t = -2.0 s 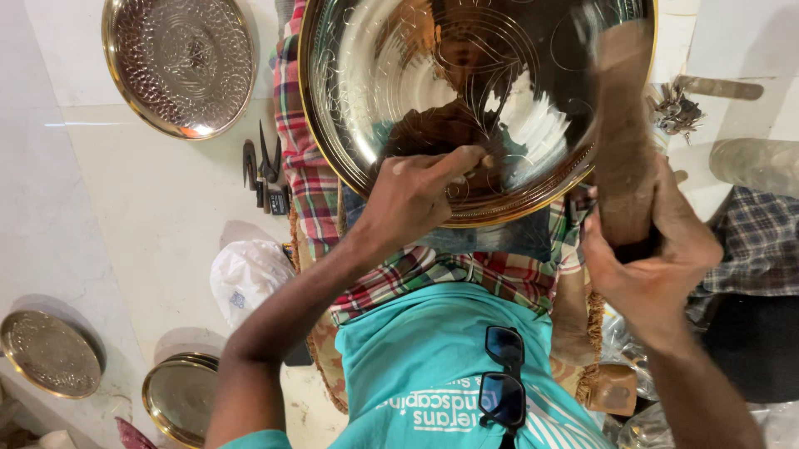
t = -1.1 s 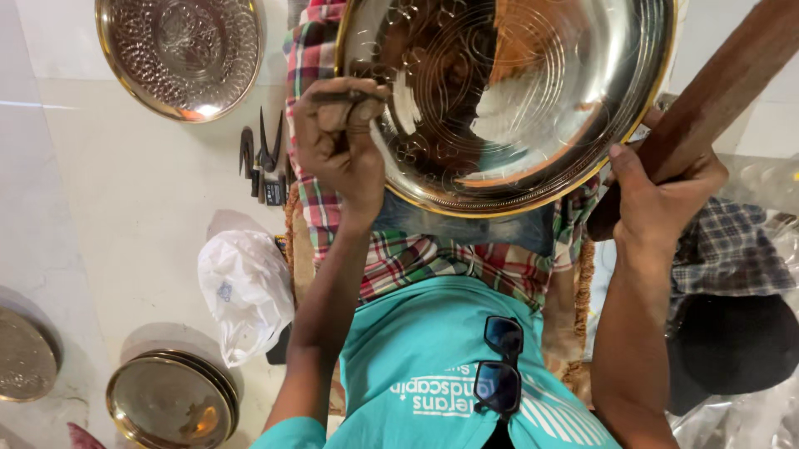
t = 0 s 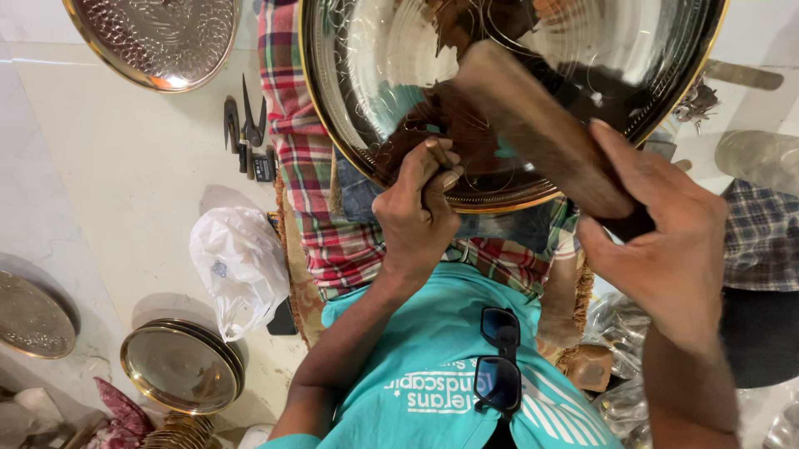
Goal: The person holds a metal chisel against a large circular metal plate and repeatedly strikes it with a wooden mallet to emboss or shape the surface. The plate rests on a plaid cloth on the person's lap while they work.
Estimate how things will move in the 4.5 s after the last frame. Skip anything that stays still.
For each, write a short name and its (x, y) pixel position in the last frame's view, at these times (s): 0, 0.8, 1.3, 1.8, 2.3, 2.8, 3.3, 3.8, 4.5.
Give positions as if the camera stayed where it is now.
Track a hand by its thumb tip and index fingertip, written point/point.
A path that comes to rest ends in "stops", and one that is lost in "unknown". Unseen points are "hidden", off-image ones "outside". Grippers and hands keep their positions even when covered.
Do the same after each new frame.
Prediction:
wooden stick mallet: (556, 143) (510, 81) (579, 146) (583, 223) (592, 229) (578, 180) (565, 187) (602, 225) (536, 150)
small metal chisel: (441, 156) (446, 162) (494, 161) (517, 185) (519, 185) (493, 157) (473, 158) (506, 187) (439, 163)
left hand: (433, 170)/(435, 137) (434, 187)/(444, 157) (457, 187)/(491, 162) (465, 184)/(517, 176) (460, 182)/(528, 178) (444, 180)/(489, 154) (445, 177)/(476, 155) (460, 182)/(515, 170) (426, 194)/(437, 156)
right hand: (590, 216)/(607, 127) (598, 165)/(537, 67) (630, 228)/(627, 157) (561, 276)/(603, 223) (568, 267)/(591, 231) (600, 247)/(619, 182) (597, 251)/(598, 175) (553, 271)/(579, 242) (608, 215)/(567, 132)

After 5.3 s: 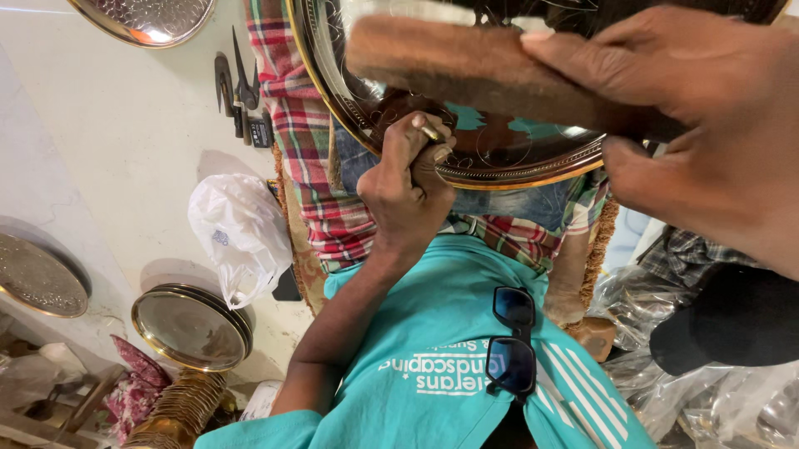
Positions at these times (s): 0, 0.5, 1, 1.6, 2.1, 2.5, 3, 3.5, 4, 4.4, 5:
wooden stick mallet: (512, 77) (503, 56) (551, 99) (523, 105) (642, 82) (613, 120) (619, 169) (576, 210) (576, 130) (542, 104) (560, 104)
small metal chisel: (431, 133) (435, 127) (444, 126) (435, 141) (475, 116) (498, 121) (532, 132) (537, 165) (483, 126) (454, 129) (483, 212)
left hand: (431, 140)/(423, 115) (436, 154)/(436, 126) (439, 155)/(448, 125) (436, 140)/(439, 118) (451, 139)/(474, 105) (450, 149)/(499, 106) (475, 137)/(542, 115) (478, 135)/(531, 148) (454, 149)/(491, 105) (440, 154)/(455, 109) (501, 218)/(503, 221)
right hand: (612, 131)/(539, 33) (626, 130)/(546, 34) (647, 147)/(558, 63) (642, 142)/(545, 64) (655, 169)/(639, 62) (638, 194)/(656, 110) (591, 245)/(635, 181) (558, 260)/(600, 230) (645, 200)/(642, 138) (644, 167)/(567, 79) (535, 234)/(508, 171)

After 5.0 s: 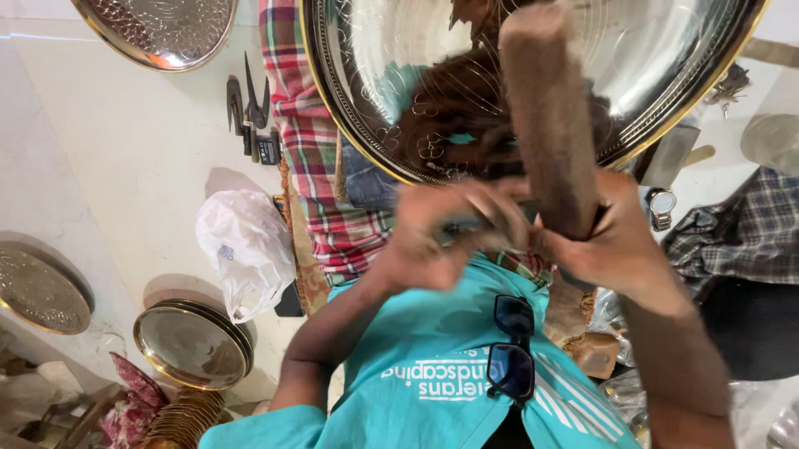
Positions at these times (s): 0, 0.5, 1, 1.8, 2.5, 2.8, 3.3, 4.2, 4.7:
large round gold-rimmed metal plate: (531, 52) (530, 61) outside stops
wooden stick mallet: (549, 122) (651, 113) (548, 94) (594, 150) (608, 201) (604, 159) (574, 73) (582, 82) (614, 108)
small metal chisel: (481, 222) (456, 90) (473, 111) (504, 122) (534, 115) (477, 94) (476, 91) (447, 117) (496, 84)
left hand: (498, 228)/(500, 230) (462, 113)/(469, 73) (461, 124)/(478, 95) (506, 139)/(524, 113) (509, 124)/(543, 109) (454, 111)/(484, 81) (448, 119)/(474, 78) (451, 130)/(454, 104) (450, 109)/(497, 71)
right hand: (530, 243)/(503, 184) (577, 183)/(603, 145) (598, 182)/(606, 77) (627, 217)/(652, 146) (574, 251)/(632, 209) (570, 227)/(634, 165) (635, 163)/(639, 76) (630, 131)/(536, 51) (606, 190)/(656, 107)

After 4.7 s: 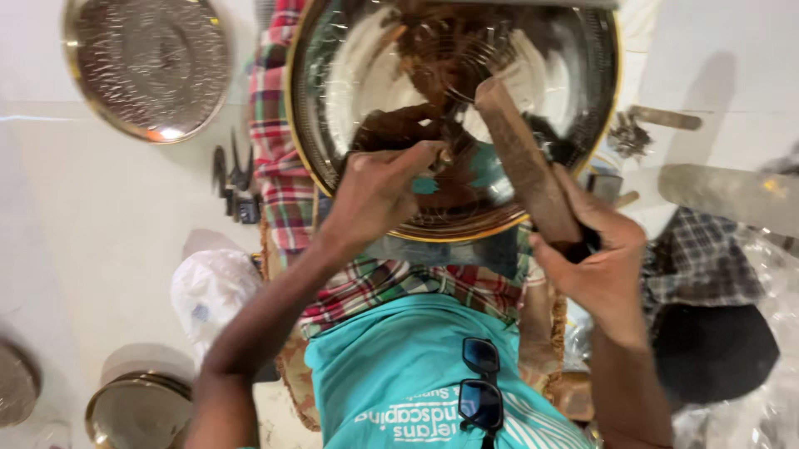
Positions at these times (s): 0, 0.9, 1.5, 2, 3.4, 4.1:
wooden stick mallet: (531, 172) (488, 113) (499, 152) (515, 176) (563, 160) (490, 150)
small metal chisel: (441, 156) (404, 163) (404, 166) (425, 167) (444, 160) (416, 162)
left hand: (406, 176)/(440, 146) (394, 179)/(405, 155) (405, 169)/(407, 145) (406, 180)/(429, 152) (416, 180)/(444, 151) (408, 182)/(411, 150)
right hand: (536, 236)/(560, 170) (548, 189)/(505, 104) (548, 198)/(493, 129) (556, 223)/(540, 162) (563, 230)/(575, 161) (550, 201)/(505, 129)

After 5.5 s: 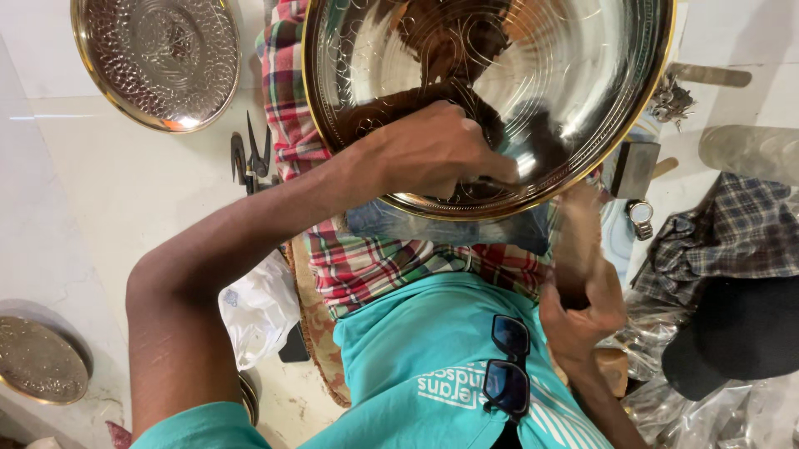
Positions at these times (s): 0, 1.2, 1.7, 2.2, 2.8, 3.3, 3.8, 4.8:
wooden stick mallet: (578, 243) (653, 174) (518, 147) (489, 144) (562, 208) (591, 259) (576, 192) (673, 237)
small metal chisel: (509, 185) (416, 150) (437, 163) (435, 176) (503, 174) (515, 191) (506, 161) (491, 133)
left hand: (469, 168)/(518, 173) (434, 166)/(432, 137) (424, 187)/(433, 149) (429, 197)/(431, 165) (453, 172)/(502, 160) (467, 174)/(513, 173) (449, 169)/(480, 160) (451, 153)/(500, 121)
right hand: (554, 272)/(592, 243) (574, 210)/(604, 190) (557, 208)/(557, 130) (582, 191)/(518, 118) (573, 250)/(590, 220) (547, 283)/(565, 264) (576, 236)/(593, 199) (603, 246)/(661, 234)

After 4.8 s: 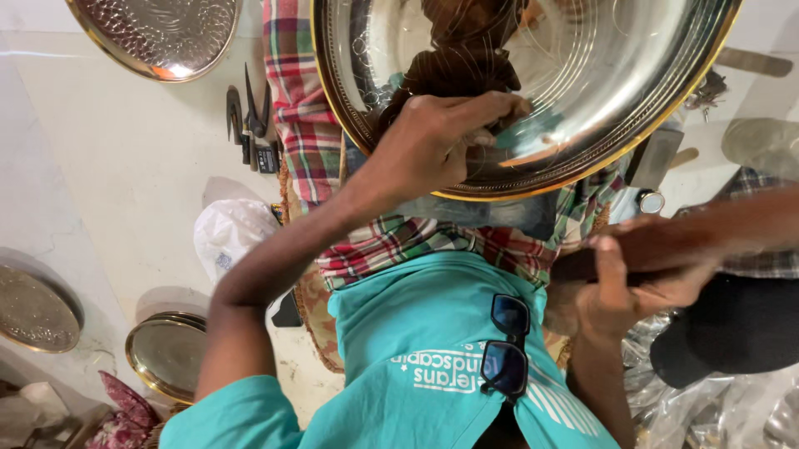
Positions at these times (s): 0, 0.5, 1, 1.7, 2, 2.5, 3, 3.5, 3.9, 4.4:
wooden stick mallet: (687, 239) (581, 217) (623, 213) (610, 116) (527, 117) (548, 102) (497, 105) (503, 106) (528, 127) (567, 73)
small metal chisel: (512, 115) (541, 163) (544, 156) (489, 125) (461, 135) (445, 136) (439, 137) (437, 147) (431, 166) (462, 134)
left hand: (465, 133)/(524, 103) (496, 148)/(551, 153) (480, 136)/(552, 142) (449, 158)/(485, 110) (447, 160)/(468, 108) (429, 136)/(444, 115) (435, 148)/(438, 126) (434, 158)/(442, 146) (438, 170)/(441, 141) (445, 165)/(463, 126)
right hand: (612, 242)/(674, 235) (542, 262)/(589, 224) (570, 256)/(607, 224) (604, 194)/(616, 122) (590, 177)/(574, 86) (603, 183)/(599, 87) (569, 176)/(535, 90) (576, 152)/(494, 72) (574, 160)/(490, 86) (597, 149)/(583, 47)

